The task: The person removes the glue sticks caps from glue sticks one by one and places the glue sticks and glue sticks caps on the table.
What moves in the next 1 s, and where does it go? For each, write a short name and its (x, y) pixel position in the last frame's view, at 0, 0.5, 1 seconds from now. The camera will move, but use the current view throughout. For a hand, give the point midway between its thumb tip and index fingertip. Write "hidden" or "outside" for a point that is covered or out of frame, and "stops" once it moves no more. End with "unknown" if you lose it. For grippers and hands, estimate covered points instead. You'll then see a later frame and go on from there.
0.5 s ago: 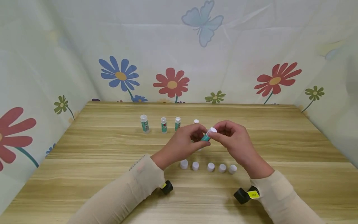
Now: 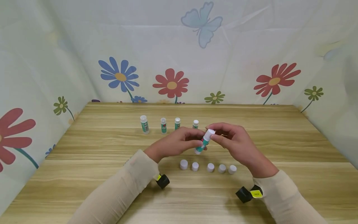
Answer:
green and white glue stick: (202, 146) (193, 135) (181, 135)
white glue stick cap: (209, 134) (213, 129) (208, 143)
left hand: (209, 140) (198, 132) (185, 133)
right hand: (211, 132) (215, 128) (208, 143)

